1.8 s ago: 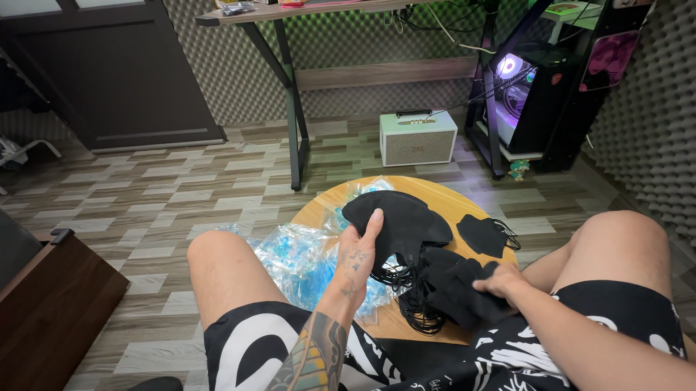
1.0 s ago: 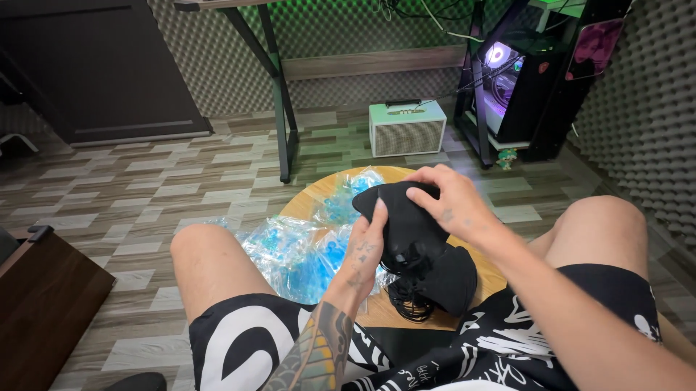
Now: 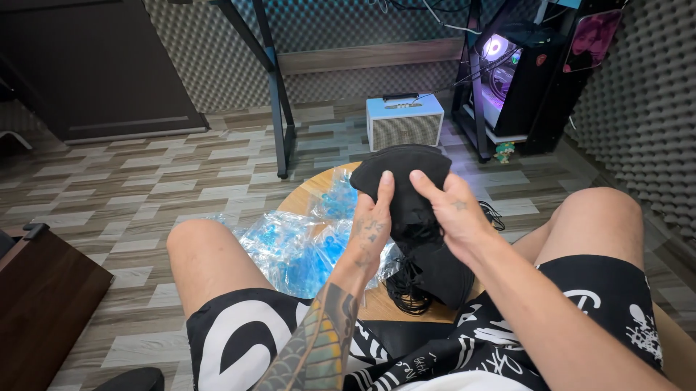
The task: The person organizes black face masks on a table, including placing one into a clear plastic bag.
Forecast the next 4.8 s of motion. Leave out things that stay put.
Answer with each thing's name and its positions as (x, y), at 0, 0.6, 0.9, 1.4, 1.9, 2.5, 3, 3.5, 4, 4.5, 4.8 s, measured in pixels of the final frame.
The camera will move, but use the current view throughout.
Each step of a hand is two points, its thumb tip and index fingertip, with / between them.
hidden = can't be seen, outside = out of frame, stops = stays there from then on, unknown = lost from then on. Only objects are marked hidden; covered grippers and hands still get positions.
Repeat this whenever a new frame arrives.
stack of black face masks: (405, 190) (420, 217) (417, 179) (417, 178) (458, 216) (452, 220) (436, 222) (413, 251) (438, 232) (430, 218) (431, 196)
clear plastic bag: hidden hidden hidden hidden (353, 248) (359, 237) (343, 171) (353, 225) (393, 242) (382, 163) (394, 174)
left hand: (402, 163)/(381, 169) (442, 162)/(443, 146) (352, 126)/(361, 119) (392, 126)/(397, 109) (375, 275)/(371, 268) (351, 232)/(342, 215) (309, 167)/(300, 156) (317, 199)/(307, 209) (386, 202)/(363, 183) (352, 172)/(343, 172) (370, 179)/(361, 172)
right hand: (416, 178)/(416, 178) (406, 180)/(404, 180) (431, 167)/(425, 176) (417, 160)/(405, 172) (464, 201)/(469, 212) (459, 202)/(464, 210) (449, 205)/(440, 204) (407, 235)/(415, 237) (422, 227)/(414, 225) (447, 204)/(436, 197) (440, 187)/(433, 179)

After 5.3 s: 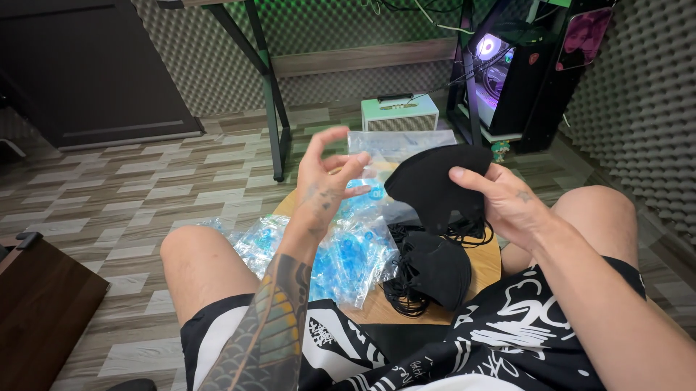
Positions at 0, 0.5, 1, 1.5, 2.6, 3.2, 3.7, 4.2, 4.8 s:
stack of black face masks: (437, 187) (432, 201) (427, 205) (426, 209) (423, 175) (456, 153) (455, 144) (466, 139) (439, 181)
clear plastic bag: (397, 168) (400, 182) (398, 194) (398, 180) (394, 193) (396, 199) (399, 211) (399, 212) (417, 216)
left hand: (368, 157)/(348, 128) (405, 172)/(400, 166) (416, 162)/(417, 178) (393, 147)/(391, 163) (409, 130)/(396, 149) (376, 149)/(383, 143) (388, 149)/(391, 152) (395, 154)/(396, 154) (418, 183)/(408, 147)
right hand: (451, 175)/(441, 166) (443, 193)/(431, 184) (431, 198)/(409, 190) (424, 204)/(403, 195) (420, 168)/(411, 164) (465, 135)/(458, 133) (464, 128)/(454, 132) (469, 123)/(456, 131) (426, 170)/(418, 155)

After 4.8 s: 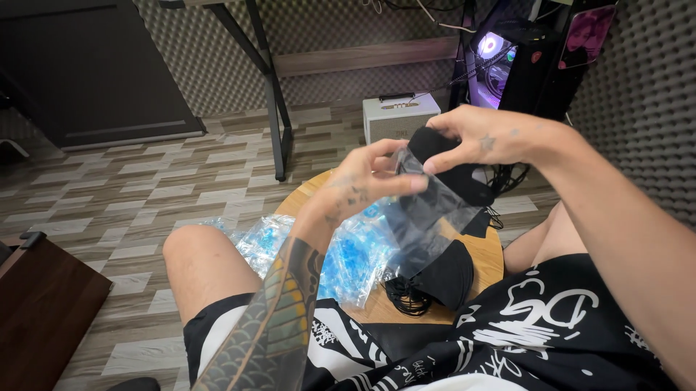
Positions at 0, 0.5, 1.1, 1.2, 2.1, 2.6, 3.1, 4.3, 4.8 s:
stack of black face masks: (440, 179) (438, 191) (428, 198) (427, 200) (425, 187) (680, 113) hidden hidden hidden
clear plastic bag: (419, 215) (423, 202) (428, 193) (427, 196) (423, 187) (668, 113) hidden hidden hidden
left hand: (420, 181)/(410, 146) (420, 185)/(401, 155) (434, 170)/(419, 152) (436, 188)/(422, 137) (424, 180)/(389, 167) (418, 197)/(409, 187) (393, 219)/(393, 213) (393, 235)/(395, 232) (393, 234)/(395, 232)
right hand: (427, 169)/(419, 154) (423, 168)/(417, 163) (415, 172)/(402, 177) (414, 174)/(401, 176) (464, 185)/(442, 198) outside (672, 382)/(651, 364) unknown

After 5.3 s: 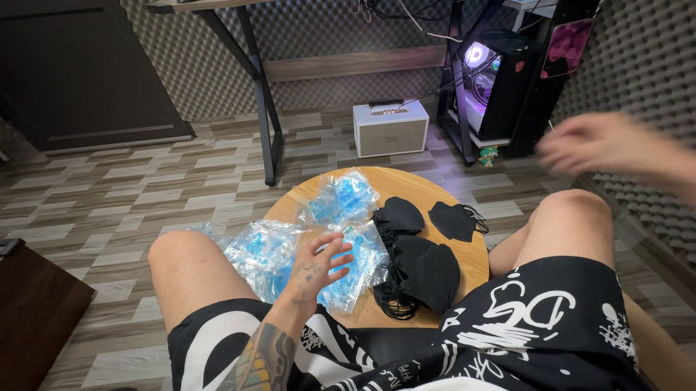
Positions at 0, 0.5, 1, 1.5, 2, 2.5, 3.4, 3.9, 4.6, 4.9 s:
stack of black face masks: hidden (427, 268) (432, 263) (415, 225) (398, 272) (361, 248) (365, 249) (373, 246) (382, 252) (379, 258)
black face mask: hidden hidden hidden hidden hidden (428, 264) (432, 257) (423, 198) (384, 249) (381, 253)
left hand: (341, 239)/(342, 236) (336, 244)/(339, 241) (342, 250)/(346, 247) (360, 238)/(356, 241) (386, 254)/(376, 236) (363, 242)/(363, 245) (358, 245)/(364, 249) (367, 240)/(370, 243) (374, 242)/(380, 253) (381, 241)/(385, 252)
right hand: (554, 153)/(548, 150) (432, 280)/(447, 247) (443, 248)/(451, 249) (441, 217)/(441, 217) (380, 248)/(373, 238) (428, 255)/(442, 246) (449, 255)/(458, 257) (443, 181)/(447, 169) (384, 223)/(371, 210) (388, 222)/(373, 216)

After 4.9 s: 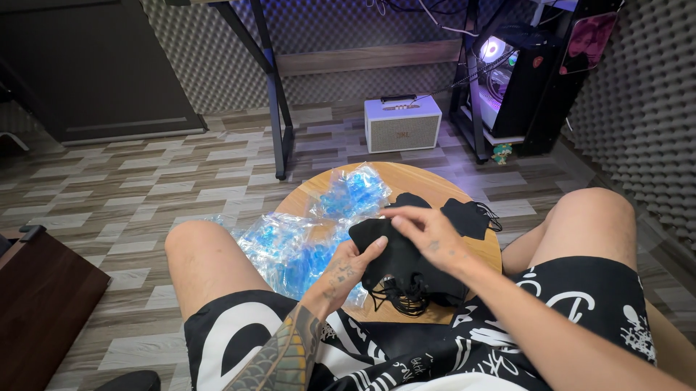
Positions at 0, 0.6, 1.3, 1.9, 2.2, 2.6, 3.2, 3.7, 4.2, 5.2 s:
stack of black face masks: (389, 252) (376, 247) (375, 245) (387, 250) (386, 252) (384, 252) stops
black face mask: hidden (440, 266) (437, 244) (391, 243) (387, 249) hidden hidden hidden hidden hidden
black face mask: hidden hidden hidden hidden hidden hidden (442, 265) (440, 261) (438, 186) (381, 245)
left hand: (391, 236)/(395, 246) (375, 233)/(379, 242) (378, 230)/(376, 233) (375, 225)/(389, 240) (372, 217)/(383, 234) (373, 230)/(369, 229) (366, 233)/(363, 229) (365, 232)/(362, 229) (365, 230)/(365, 230) (379, 221)/(369, 219)
right hand: (399, 216)/(384, 210) (439, 261)/(466, 244) (450, 229)/(452, 223) (398, 228)/(402, 219) (393, 232)/(395, 220) (417, 221)/(411, 217) (445, 272)/(478, 264) (441, 270)/(457, 264) (464, 178)/(467, 171) (390, 229)/(382, 221)

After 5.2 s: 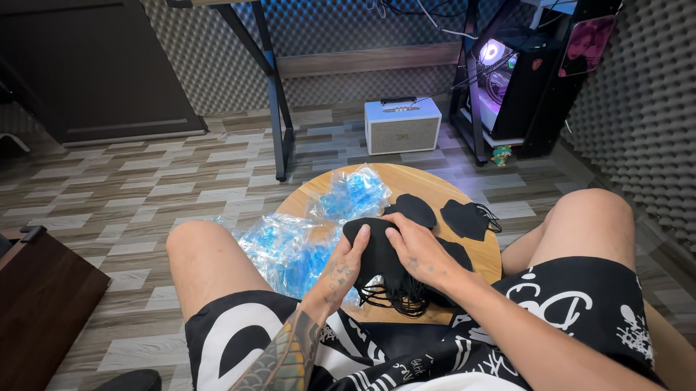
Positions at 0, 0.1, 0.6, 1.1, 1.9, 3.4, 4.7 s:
stack of black face masks: (381, 250) (382, 250) (383, 242) (378, 241) (378, 240) (374, 240) (368, 231)
black face mask: hidden hidden hidden (442, 269) (455, 212) (380, 236) hidden
left hand: (379, 221)/(369, 219) (381, 223)/(369, 220) (376, 241)/(371, 233) (373, 242)/(372, 240) (372, 240)/(374, 248) (355, 208)/(350, 223) (359, 227)/(358, 231)
right hand: (390, 229)/(382, 222) (392, 231)/(386, 223) (437, 227)/(444, 229) (448, 278)/(484, 256) (471, 200)/(471, 196) (401, 219)/(405, 220) (419, 210)/(414, 203)

